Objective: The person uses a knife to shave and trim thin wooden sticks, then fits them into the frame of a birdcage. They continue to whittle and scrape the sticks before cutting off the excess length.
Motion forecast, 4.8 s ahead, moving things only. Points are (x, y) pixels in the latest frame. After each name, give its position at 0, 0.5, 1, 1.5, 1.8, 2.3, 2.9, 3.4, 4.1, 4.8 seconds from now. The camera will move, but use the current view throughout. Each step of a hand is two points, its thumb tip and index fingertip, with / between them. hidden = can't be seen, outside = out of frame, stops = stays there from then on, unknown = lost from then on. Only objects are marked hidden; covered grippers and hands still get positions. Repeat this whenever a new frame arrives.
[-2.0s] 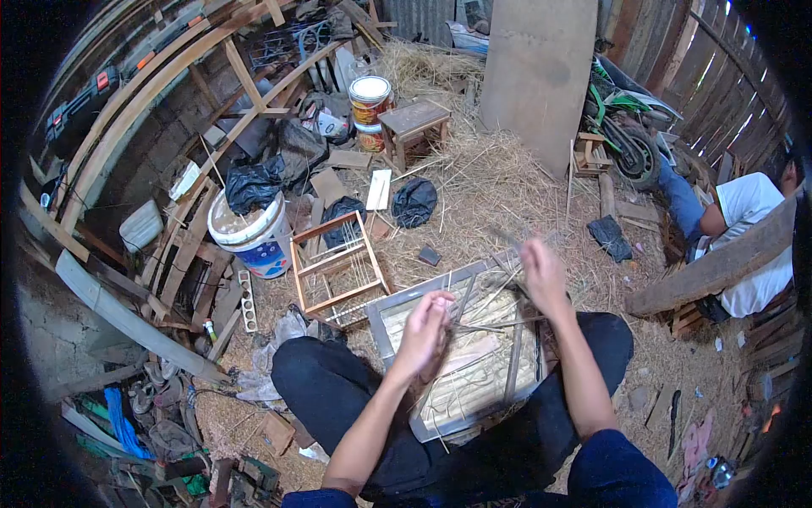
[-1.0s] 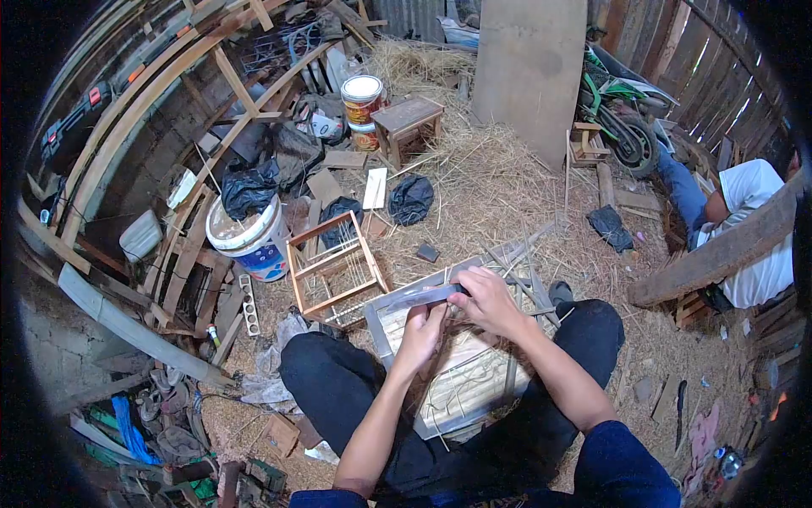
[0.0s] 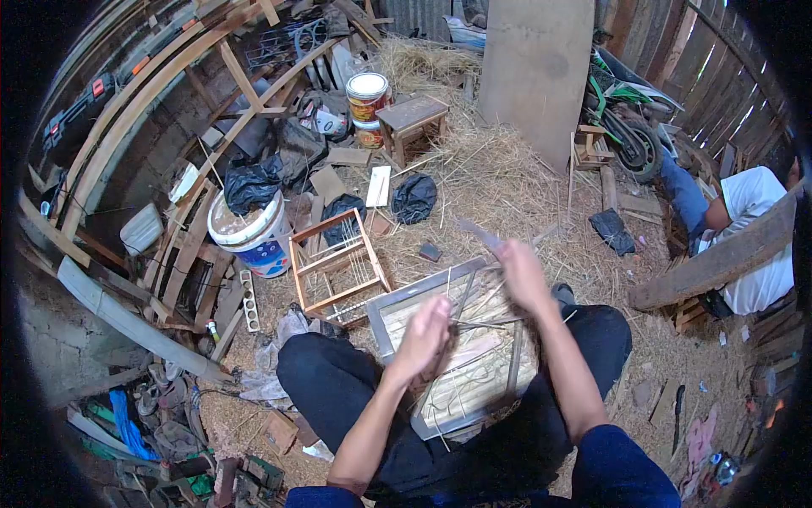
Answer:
knife with black handle: (490, 241) (454, 283) (444, 293) (463, 261) (436, 294) (435, 298) (447, 296) (514, 212) (441, 293) (546, 201)
thin wooden stick: (497, 323) (486, 324) (508, 317) (477, 321) (498, 316) (501, 315) (507, 314) (503, 320) (506, 313) (490, 322)
left hand: (452, 314)/(453, 326) (436, 298)/(442, 300) (448, 304)/(453, 314) (430, 286)/(436, 285) (437, 293)/(442, 297) (443, 303)/(445, 296) (448, 306)/(455, 309) (444, 313)/(449, 323) (444, 295)/(449, 307) (428, 306)/(436, 313)
right hand: (500, 248)/(507, 258) (465, 289)/(477, 281) (457, 291)/(467, 286) (473, 268)/(491, 270) (448, 298)/(463, 287) (447, 304)/(461, 291) (455, 303)/(471, 288) (524, 226)/(536, 234) (454, 298)/(472, 288) (541, 223)/(547, 234)

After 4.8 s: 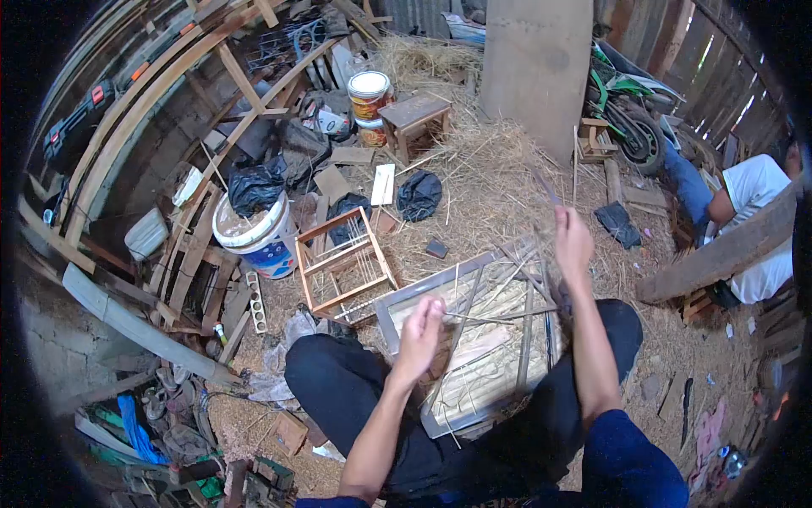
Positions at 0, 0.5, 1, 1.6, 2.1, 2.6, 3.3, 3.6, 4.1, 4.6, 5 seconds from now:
knife with black handle: (552, 194) (445, 298) (447, 302) (485, 248) (441, 297) (451, 294) (466, 255) (440, 292) (443, 297) (445, 301) (487, 237)
thin wooden stick: (500, 317) (510, 312) (514, 311) (495, 320) (508, 311) (515, 309) (498, 321) (505, 311) (512, 312) (510, 312) (487, 319)
left hand: (437, 303)/(445, 310) (448, 294)/(455, 295) (454, 305)/(458, 321) (436, 295)/(446, 304) (449, 300)/(453, 294) (455, 298)/(462, 311) (433, 294)/(446, 302) (440, 295)/(448, 306) (450, 297)/(459, 308) (449, 308)/(455, 310) (426, 291)/(437, 295)
right hand: (548, 216)/(554, 228) (459, 303)/(471, 289) (463, 304)/(471, 288) (500, 257)/(513, 257) (456, 304)/(466, 288) (466, 300)/(473, 283) (479, 263)/(491, 261) (451, 297)/(463, 283) (458, 303)/(465, 282) (460, 303)/(468, 286) (499, 246)/(512, 247)

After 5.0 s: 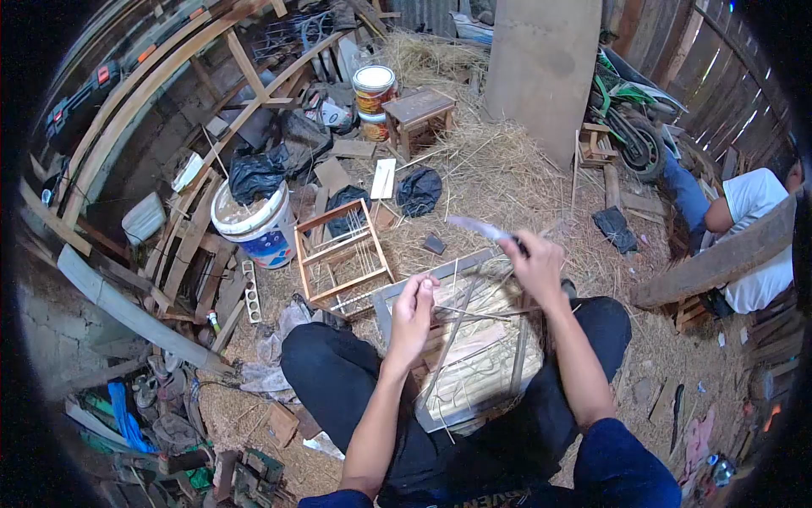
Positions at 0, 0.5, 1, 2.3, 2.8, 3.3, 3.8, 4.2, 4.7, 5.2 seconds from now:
knife with black handle: (490, 232) (431, 293) (474, 253) (451, 290) (489, 239) (449, 280) (453, 279) (498, 230) (430, 294) (451, 290)
thin wooden stick: (487, 312) (501, 309) (514, 315) (512, 306) (485, 314) (503, 308) (496, 312) (486, 314) (500, 311) (514, 307)
left hand: (428, 283)/(438, 288) (445, 296)/(451, 285) (463, 301)/(471, 307) (456, 292)/(463, 303) (415, 277)/(428, 293) (439, 283)/(445, 289) (433, 290)/(434, 300) (426, 285)/(430, 293) (440, 294)/(442, 282) (456, 293)/(460, 294)
right hand: (501, 242)/(514, 243) (445, 300)/(458, 284) (485, 262)/(489, 253) (463, 297)/(469, 280) (504, 247)/(512, 240) (460, 288)/(471, 273) (467, 284)/(476, 271) (510, 242)/(520, 238) (446, 301)/(455, 286) (469, 293)/(476, 276)

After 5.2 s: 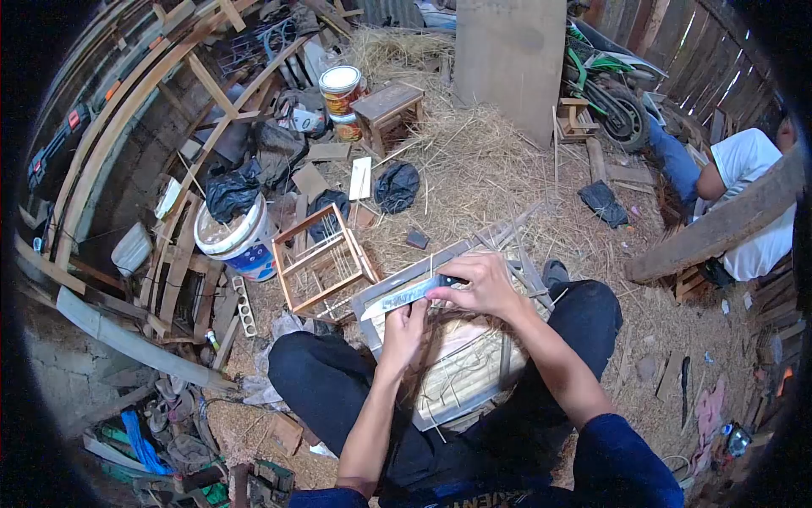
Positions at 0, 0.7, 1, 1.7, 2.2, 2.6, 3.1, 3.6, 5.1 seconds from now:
knife with black handle: (416, 292) (419, 265) (398, 292) (481, 223) (397, 306) (464, 239) (412, 284) (421, 270) (424, 264)
thin wooden stick: (487, 302) (461, 314) (474, 306) (478, 309) (476, 309) (472, 312) (453, 309) (469, 311) (467, 314)
left hand: (423, 294)/(429, 294) (393, 288)/(404, 288) (405, 289)/(415, 290) (410, 297)/(423, 300) (414, 303)/(420, 298) (408, 299)/(419, 303) (380, 287)/(394, 293) (402, 294)/(411, 302) (403, 302)/(412, 317)
right hand: (435, 293)/(442, 275) (435, 275)/(444, 261) (414, 299)/(421, 281) (489, 231)/(494, 230) (413, 311)/(422, 295) (465, 248)/(474, 243) (430, 291)/(442, 274) (446, 268)/(453, 259) (437, 274)/(451, 267)

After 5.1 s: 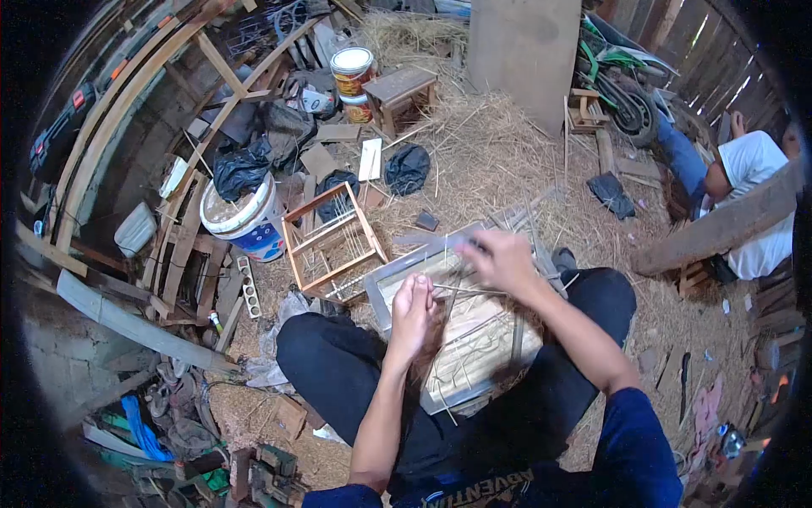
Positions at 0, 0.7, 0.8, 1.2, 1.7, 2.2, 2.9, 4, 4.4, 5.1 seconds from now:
knife with black handle: (444, 241) (455, 221) (431, 278) (448, 246) (436, 272) (451, 240) (442, 238) (442, 239) (444, 246) (457, 233)
left hand: (424, 279)/(432, 294) (427, 275)/(431, 294) (419, 277)/(424, 296) (413, 276)/(426, 293) (423, 275)/(432, 289) (423, 276)/(430, 291) (415, 279)/(428, 294) (425, 276)/(435, 286) (426, 277)/(437, 285) (417, 274)/(430, 277)
right hand: (458, 252)/(471, 245) (461, 243)/(475, 237) (449, 281)/(464, 270) (456, 260)/(470, 255) (450, 277)/(462, 264) (455, 249)/(468, 242) (451, 255)/(469, 251) (451, 258)/(466, 252) (457, 257)/(470, 248) (469, 242)/(477, 237)

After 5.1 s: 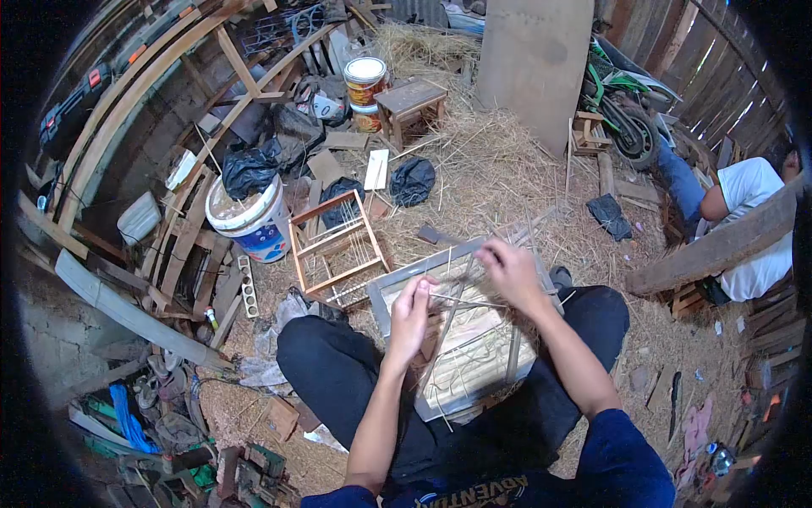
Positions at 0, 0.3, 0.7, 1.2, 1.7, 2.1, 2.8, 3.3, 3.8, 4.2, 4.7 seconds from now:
knife with black handle: (464, 245) (426, 288) (430, 292) (461, 255) (436, 290) (461, 258) (438, 294) (531, 192) (430, 289) (438, 293) (450, 274)
thin wooden stick: (485, 304) (494, 300) (498, 299) (494, 303) (503, 299) stops
left hand: (426, 282)/(437, 286) (427, 289)/(439, 293) (438, 293)/(446, 295) (436, 285)/(430, 264) (441, 292)/(442, 276) (448, 295)/(450, 288) (445, 297)/(445, 278) (451, 301)/(454, 286) (443, 293)/(441, 271) (443, 300)/(441, 283) (448, 297)/(452, 283)
right hand: (476, 254)/(483, 250) (441, 294)/(451, 279) (447, 293)/(453, 280) (473, 261)/(477, 256) (453, 295)/(457, 280) (479, 258)/(484, 251) (452, 301)/(455, 283) (532, 201)/(533, 200) (446, 295)/(449, 277) (452, 298)/(457, 279) (467, 279)/(471, 263)

